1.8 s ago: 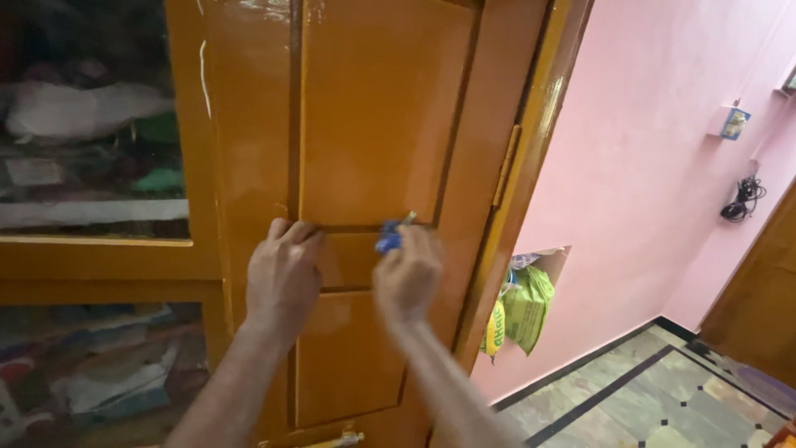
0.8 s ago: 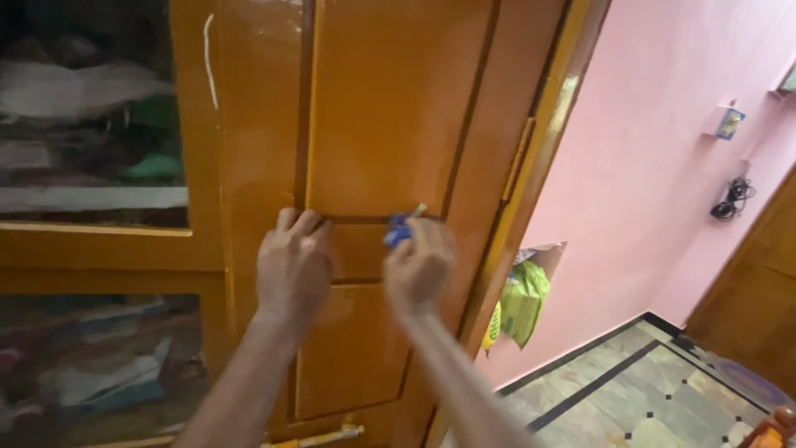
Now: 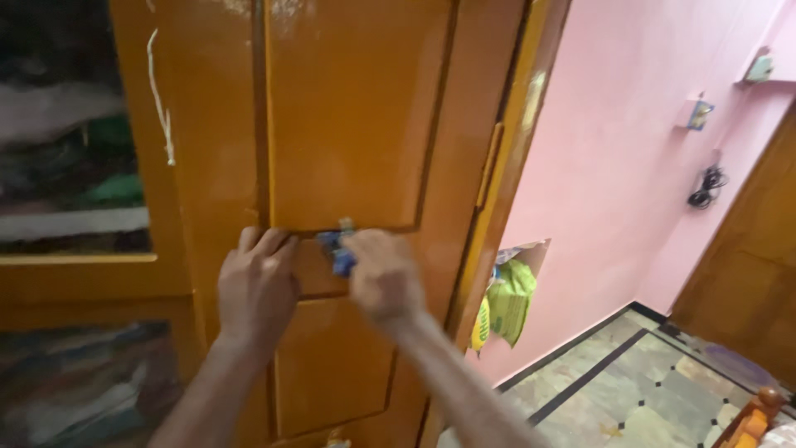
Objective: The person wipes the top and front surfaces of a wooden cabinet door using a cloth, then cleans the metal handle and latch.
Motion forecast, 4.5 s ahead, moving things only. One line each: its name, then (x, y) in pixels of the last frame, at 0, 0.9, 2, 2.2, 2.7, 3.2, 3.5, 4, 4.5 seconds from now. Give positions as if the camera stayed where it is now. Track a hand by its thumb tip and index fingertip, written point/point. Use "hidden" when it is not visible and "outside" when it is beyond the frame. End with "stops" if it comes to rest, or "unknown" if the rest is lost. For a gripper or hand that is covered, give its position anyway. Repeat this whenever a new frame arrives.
blue patterned cloth: (340, 250) (304, 258) (333, 252) (399, 242) (390, 233) (383, 219) (320, 176) (358, 178) (378, 190)
left hand: (282, 269)/(294, 241) (283, 273)/(292, 246) (295, 267)/(304, 241) (291, 266)/(301, 239) (299, 232)/(299, 203) (313, 218)/(314, 190) (305, 204)/(308, 163) (295, 197)/(298, 155) (282, 216)/(287, 173)
right hand: (370, 261)/(358, 236) (323, 272)/(311, 249) (362, 267)/(353, 240) (406, 256)/(405, 227) (389, 249)/(390, 225) (389, 227)/(388, 211) (337, 187)/(334, 166) (354, 184)/(354, 175) (377, 188)/(373, 181)

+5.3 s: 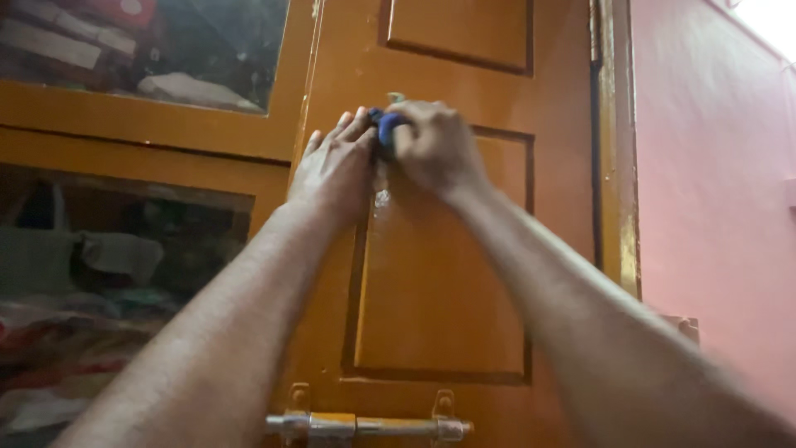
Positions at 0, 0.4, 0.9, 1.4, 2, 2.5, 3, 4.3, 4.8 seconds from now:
blue patterned cloth: (389, 124) (410, 122) (422, 115) (419, 121) (477, 129) (403, 123) (403, 110) (397, 220) (380, 193)
left hand: (374, 176)/(378, 116) (366, 171)/(374, 133) (370, 178)/(375, 132) (369, 182)/(372, 136) (367, 172)/(366, 128) (381, 178)/(382, 121) (382, 180)/(383, 114) (354, 221)/(372, 170) (363, 248)/(372, 211)
right hand: (409, 120)/(396, 109) (436, 123)/(428, 122) (439, 116)/(438, 120) (423, 122)/(420, 116) (485, 121)/(482, 117) (420, 128)/(404, 113) (416, 118)/(414, 109) (410, 238)/(405, 205) (396, 215)/(397, 175)

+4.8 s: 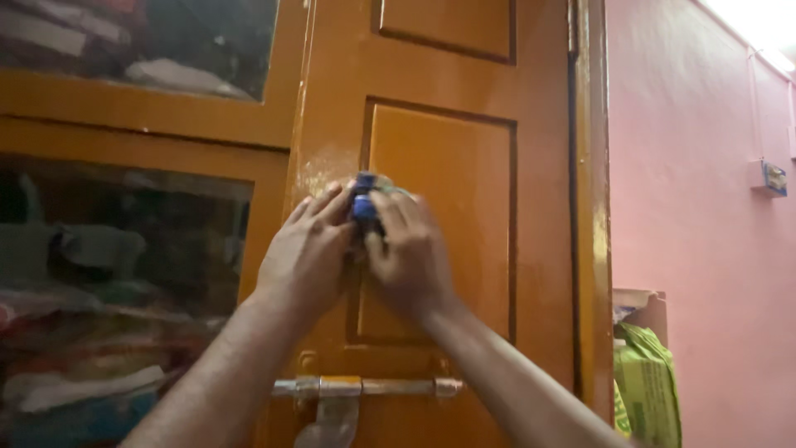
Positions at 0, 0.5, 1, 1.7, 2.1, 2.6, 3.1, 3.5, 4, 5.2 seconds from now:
blue patterned cloth: (367, 203) (382, 175) (384, 130) (358, 201) (370, 94) (373, 146) (450, 261) (385, 256) (445, 325) (509, 343)
left hand: (352, 253)/(360, 218) (366, 283)/(347, 182) (361, 278)/(333, 164) (329, 209)/(316, 149) (318, 216)/(319, 154) (318, 224)/(320, 155) (346, 271)/(356, 240) (356, 288)/(371, 226) (349, 281)/(359, 245) (374, 358)/(374, 357)
right hand: (382, 222)/(382, 186) (402, 195)/(393, 168) (395, 159)/(392, 136) (352, 222)/(369, 202) (383, 98)/(382, 84) (383, 166)/(379, 140) (464, 278)/(457, 247) (396, 269)/(385, 243) (457, 351)/(445, 319) (505, 353)/(490, 334)

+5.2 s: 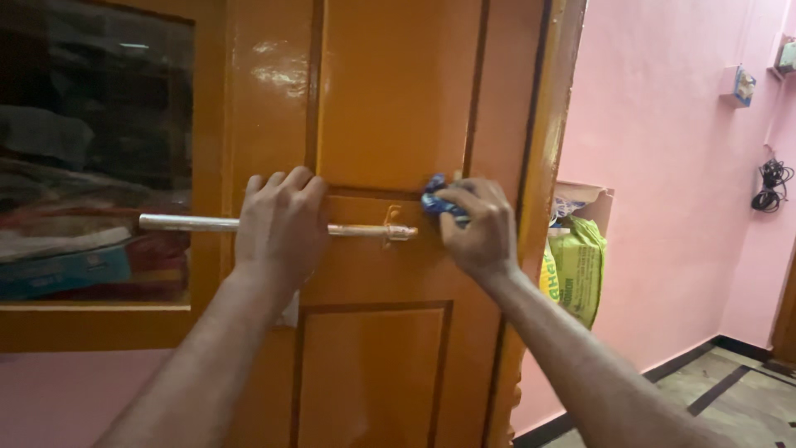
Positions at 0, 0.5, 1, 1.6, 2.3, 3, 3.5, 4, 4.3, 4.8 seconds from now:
blue patterned cloth: (443, 200) (391, 192) (358, 191) (405, 189) (426, 193) (371, 184) (412, 184) (442, 192) (349, 189) (338, 185)
left hand: (316, 202)/(317, 202) (301, 200)/(310, 195) (308, 197)/(313, 198) (314, 196)/(321, 196) (315, 192)/(322, 198) (327, 187)/(324, 192) (311, 194)/(314, 193) stops
right hand: (437, 209)/(427, 192) (400, 205)/(388, 189) (372, 206)/(362, 187) (408, 201)/(398, 187) (419, 195)/(414, 184) (375, 201)/(371, 177) (403, 184)/(404, 171) (438, 191)/(436, 178) (361, 201)/(360, 182) (353, 193)/(351, 176)

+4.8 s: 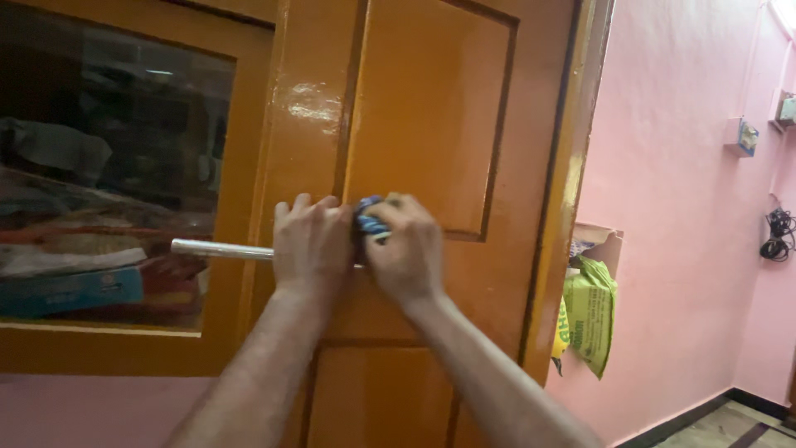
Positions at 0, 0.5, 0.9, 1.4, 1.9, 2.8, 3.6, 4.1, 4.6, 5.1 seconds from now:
blue patterned cloth: (372, 219) (436, 219) (436, 239) (383, 220) (370, 215) (464, 323) (483, 226) (496, 223) (488, 214) (489, 225)
left hand: (340, 223)/(342, 227) (340, 228)/(344, 227) (331, 226)/(339, 227) (332, 226)/(336, 227) (330, 227)/(336, 226) (400, 301)/(371, 239) (411, 322)/(379, 245) (411, 325)/(382, 250) (406, 330)/(379, 256) (405, 334)/(380, 256)
right hand: (387, 227)/(385, 210) (425, 223)/(428, 212) (438, 237)/(435, 216) (393, 235)/(387, 215) (380, 227)/(377, 210) (463, 329)/(469, 299) (470, 249)/(494, 228) (480, 246)/(504, 224) (477, 231)/(500, 216) (475, 249)/(498, 228)

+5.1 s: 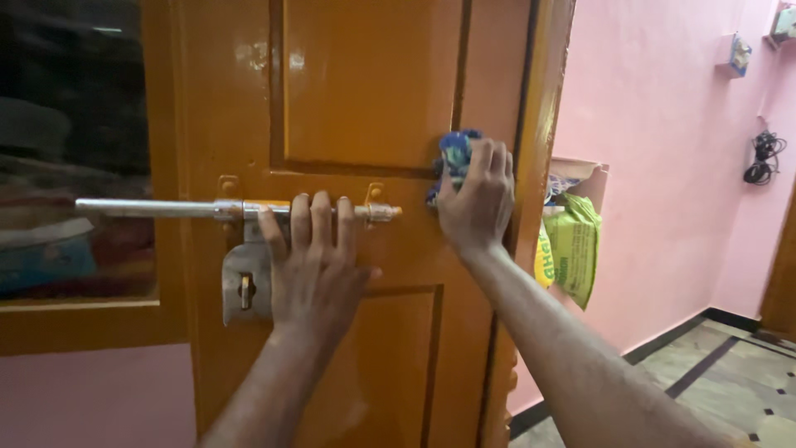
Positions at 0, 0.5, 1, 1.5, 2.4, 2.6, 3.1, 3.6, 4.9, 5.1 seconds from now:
blue patterned cloth: (456, 159) (437, 175) (511, 153) (499, 165) (459, 267) (472, 223) (402, 183) (385, 252) (313, 183) (320, 269)
left hand: (373, 276)/(339, 197) (367, 271)/(337, 193) (437, 262)/(451, 195) (458, 239)/(453, 190) (413, 257)/(421, 203) (369, 253)/(357, 183) (283, 267)/(287, 170) (283, 267)/(286, 171) (286, 266)/(283, 170) (274, 238)/(284, 173)
right hand: (444, 186)/(466, 162) (431, 197)/(449, 176) (502, 169)/(522, 147) (518, 197)/(504, 159) (471, 272)/(465, 241) (473, 244)/(472, 214) (417, 204)/(398, 174) (399, 266)/(388, 234) (332, 215)/(315, 182) (330, 282)/(319, 245)

